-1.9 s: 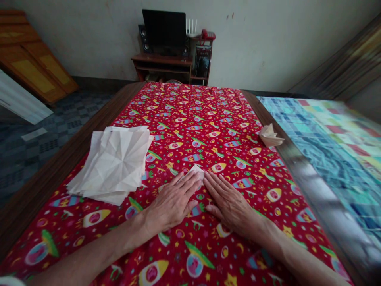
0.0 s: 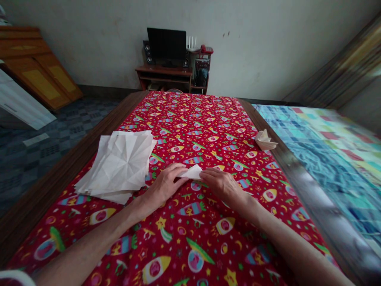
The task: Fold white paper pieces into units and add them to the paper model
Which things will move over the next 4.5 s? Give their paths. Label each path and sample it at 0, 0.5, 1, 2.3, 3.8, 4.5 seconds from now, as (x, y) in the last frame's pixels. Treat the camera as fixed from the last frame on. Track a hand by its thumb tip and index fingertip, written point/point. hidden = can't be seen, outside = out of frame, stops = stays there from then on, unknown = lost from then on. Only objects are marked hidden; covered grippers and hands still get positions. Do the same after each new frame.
folded white paper piece: (193, 172) (192, 168) (195, 163) (196, 180) stops
left hand: (188, 176)/(190, 171) (187, 170)/(177, 150) (195, 170)/(196, 160) (189, 178)/(199, 171) (189, 175)/(186, 179) (190, 173)/(184, 176)
right hand: (204, 182)/(201, 182) (203, 174)/(203, 177) (201, 173)/(202, 174) (206, 180)/(199, 172) (204, 179)/(205, 184) (204, 176)/(209, 182)

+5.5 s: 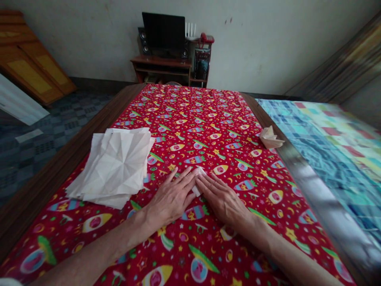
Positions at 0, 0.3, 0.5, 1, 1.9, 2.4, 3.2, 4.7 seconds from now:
folded white paper piece: (198, 180) (197, 181) (197, 181) (200, 182) (201, 180) (202, 188) (201, 183) (203, 182)
left hand: (195, 194)/(202, 177) (185, 191)/(193, 176) (181, 187)/(188, 175) (197, 174)/(190, 182) (196, 180)/(203, 175) (194, 192)/(199, 190) (194, 186)/(193, 191) (198, 204)/(206, 185)
right hand: (207, 198)/(194, 183) (214, 204)/(204, 185) (215, 201)/(204, 185) (204, 188)/(204, 179) (211, 178)/(201, 177) (212, 200)/(209, 192) (209, 190)/(209, 196) (208, 185)/(212, 190)

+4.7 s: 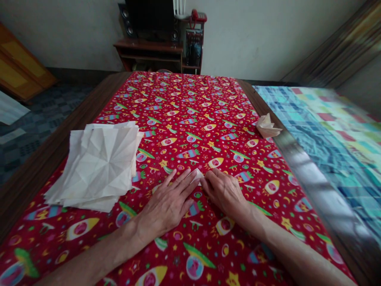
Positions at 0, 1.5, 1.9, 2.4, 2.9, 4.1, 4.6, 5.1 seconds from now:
folded white paper piece: (198, 176) (193, 176) (193, 176) (192, 175) (192, 170) (193, 178) stops
left hand: (193, 200)/(201, 180) (190, 182)/(186, 177) (192, 179)/(196, 167) (195, 179)/(198, 169) (191, 172)/(189, 149) (188, 180)/(187, 182) (188, 176)/(183, 181) (188, 177)/(182, 179)
right hand: (203, 179)/(207, 184) (198, 183)/(202, 184) (198, 183)/(200, 181) (200, 181)/(199, 179) (196, 174)/(197, 176) (200, 176)/(200, 180) (199, 175)/(203, 180) (197, 176)/(205, 177)

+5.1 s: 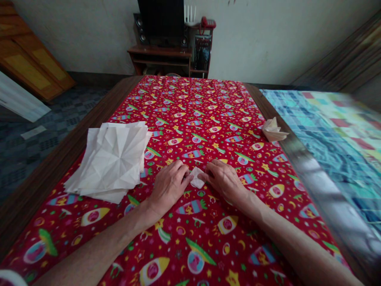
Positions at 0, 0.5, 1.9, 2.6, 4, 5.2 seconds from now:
folded white paper piece: (197, 177) (197, 176) (204, 171) (199, 176) stops
left hand: (192, 176)/(186, 177) (192, 176)/(187, 176) (199, 180)/(197, 176) (195, 182)/(196, 183) (193, 175)/(186, 179) (190, 170)/(189, 171)
right hand: (201, 175)/(209, 177) (198, 176)/(206, 175) (203, 177)/(205, 179) (205, 183)/(202, 184) (199, 174)/(207, 176) (204, 175)/(209, 176)

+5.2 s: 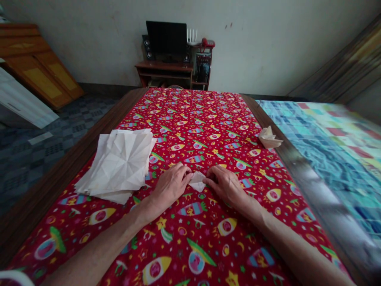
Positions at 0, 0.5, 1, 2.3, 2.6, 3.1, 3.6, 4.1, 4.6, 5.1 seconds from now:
folded white paper piece: (198, 181) (201, 182) (200, 176) (205, 174) (204, 175) (201, 175) (200, 176) (200, 165) (196, 171) (204, 181)
left hand: (192, 174)/(190, 175) (198, 177)/(197, 177) (196, 170)/(195, 172) (204, 193)/(207, 175) (202, 193)/(207, 175) (192, 191)/(198, 177) (188, 179)/(191, 175) (189, 166)/(188, 148) (193, 169)/(195, 172) (197, 175)/(204, 173)
right hand: (205, 179)/(209, 179) (205, 179)/(207, 176) (212, 173)/(210, 175) (216, 171)/(218, 174) (215, 176)/(210, 170) (210, 200)/(204, 179) (211, 183)/(206, 179) (214, 175)/(213, 177) (203, 181)/(207, 181) (210, 176)/(210, 181)

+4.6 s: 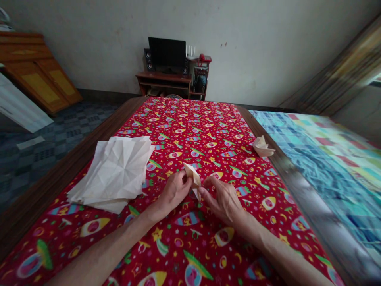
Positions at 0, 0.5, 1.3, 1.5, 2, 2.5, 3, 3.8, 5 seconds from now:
folded white paper piece: (193, 179) (201, 189) (203, 188) (206, 188) (206, 191) (202, 182) (233, 161) (263, 146) (264, 141)
left hand: (190, 177)/(192, 179) (194, 183)/(201, 181) (199, 178)/(207, 183) (200, 178)/(207, 183) (202, 182)/(204, 188) (200, 177)/(202, 183) (199, 182)/(202, 177) (201, 183)/(203, 180) (270, 153)/(273, 154)
right hand: (201, 189)/(204, 189) (207, 184)/(207, 189) (203, 184)/(205, 191) (206, 186)/(205, 184) (204, 185)/(204, 189) (209, 185)/(201, 182) (236, 160)/(233, 157) (273, 141)/(271, 141) (272, 139)/(266, 139)

